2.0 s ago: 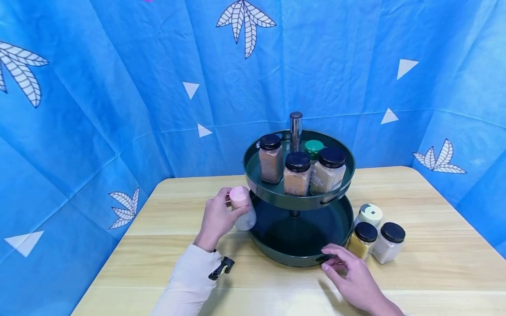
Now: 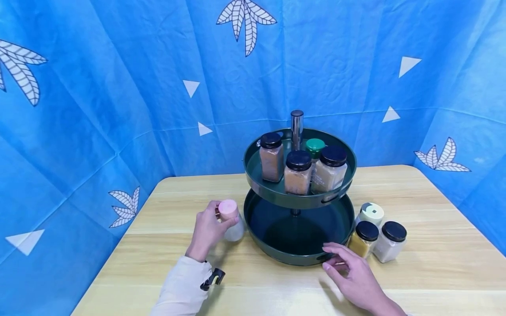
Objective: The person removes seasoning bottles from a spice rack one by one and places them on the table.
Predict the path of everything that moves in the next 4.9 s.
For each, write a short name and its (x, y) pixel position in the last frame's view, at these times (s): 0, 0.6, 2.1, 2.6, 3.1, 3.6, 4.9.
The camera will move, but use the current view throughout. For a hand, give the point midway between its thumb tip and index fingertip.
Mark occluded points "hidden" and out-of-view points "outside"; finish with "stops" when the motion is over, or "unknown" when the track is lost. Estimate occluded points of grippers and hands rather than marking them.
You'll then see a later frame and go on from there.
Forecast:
white shaker bottle with pale green cap: hidden hidden (261, 223) (271, 230) stops
left hand: (228, 213) (228, 215) (244, 207) (271, 217) stops
right hand: (320, 258) (311, 267) (317, 257) (321, 258) stops

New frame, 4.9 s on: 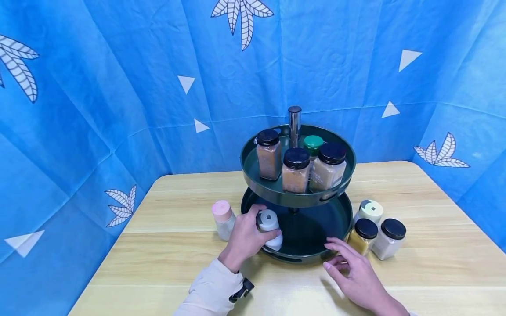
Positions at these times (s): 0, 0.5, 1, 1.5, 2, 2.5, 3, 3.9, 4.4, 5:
white shaker bottle with pale green cap: (270, 229) (270, 228) (269, 226) (268, 225) (267, 223) (267, 221) (265, 219) (260, 218) (257, 219) (252, 221)
left hand: (269, 220) (269, 218) (268, 216) (267, 214) (267, 213) (266, 210) (265, 208) (260, 207) (258, 207) (252, 209)

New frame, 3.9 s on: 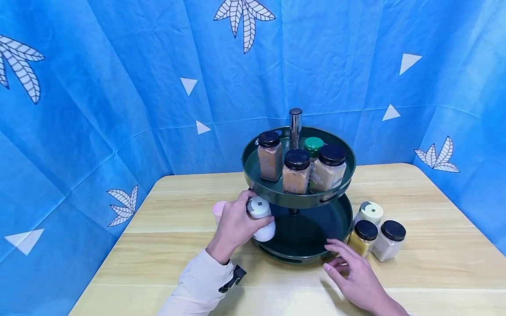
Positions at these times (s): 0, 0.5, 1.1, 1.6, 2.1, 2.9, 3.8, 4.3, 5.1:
white shaker bottle with pale green cap: (261, 219) (258, 221) (255, 223) (250, 225) (244, 227) (234, 232) (234, 234) (236, 235) (238, 237)
left hand: (261, 207) (258, 207) (253, 210) (248, 212) (242, 215) (233, 220) (232, 223) (234, 225) (238, 228)

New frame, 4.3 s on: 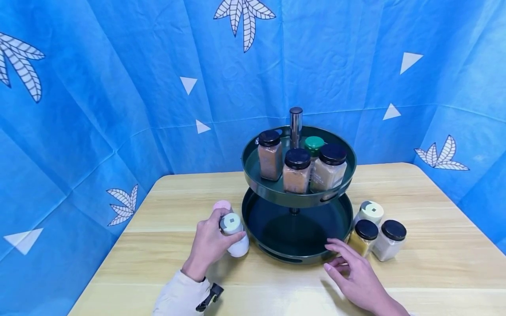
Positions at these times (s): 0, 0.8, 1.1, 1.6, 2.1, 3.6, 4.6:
white shaker bottle with pale green cap: (235, 234) (238, 236) (238, 237) (237, 237) (226, 226) stops
left hand: (234, 225) (238, 227) (237, 229) (238, 228) (233, 219) (280, 195) (281, 195)
right hand: (321, 257) (321, 257) (321, 257) (322, 257) (340, 239) (332, 166) (333, 164)

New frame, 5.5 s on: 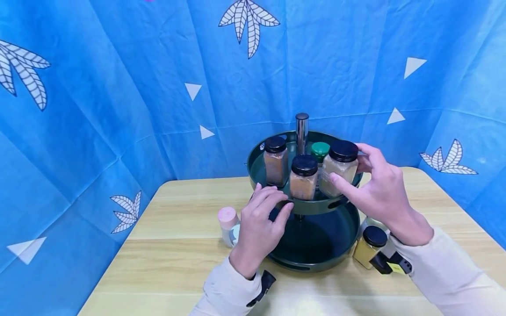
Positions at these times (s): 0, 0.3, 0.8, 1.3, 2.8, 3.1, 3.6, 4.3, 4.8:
large black-lidded jar of beige spice: (339, 167) (341, 164) (341, 162) (343, 161) (352, 159) (355, 159) (361, 162) (370, 165) (376, 166)
right hand: (342, 162) (343, 158) (343, 153) (346, 152) (355, 148) (359, 148) (365, 149) (375, 152) (382, 152)

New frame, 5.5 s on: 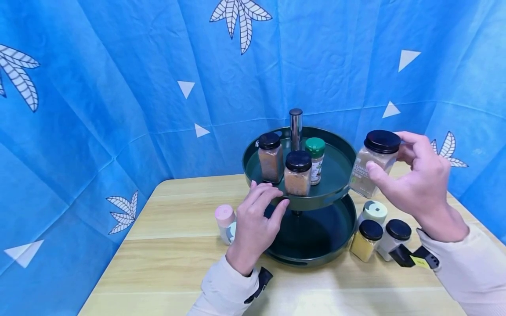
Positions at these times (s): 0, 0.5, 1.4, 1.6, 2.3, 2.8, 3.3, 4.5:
large black-lidded jar of beige spice: (375, 162) (377, 164) (384, 166) (385, 167) (389, 169) (391, 171) (394, 173) (402, 181)
right hand: (381, 149) (385, 151) (392, 153) (393, 154) (396, 156) (397, 159) (400, 161) (411, 169)

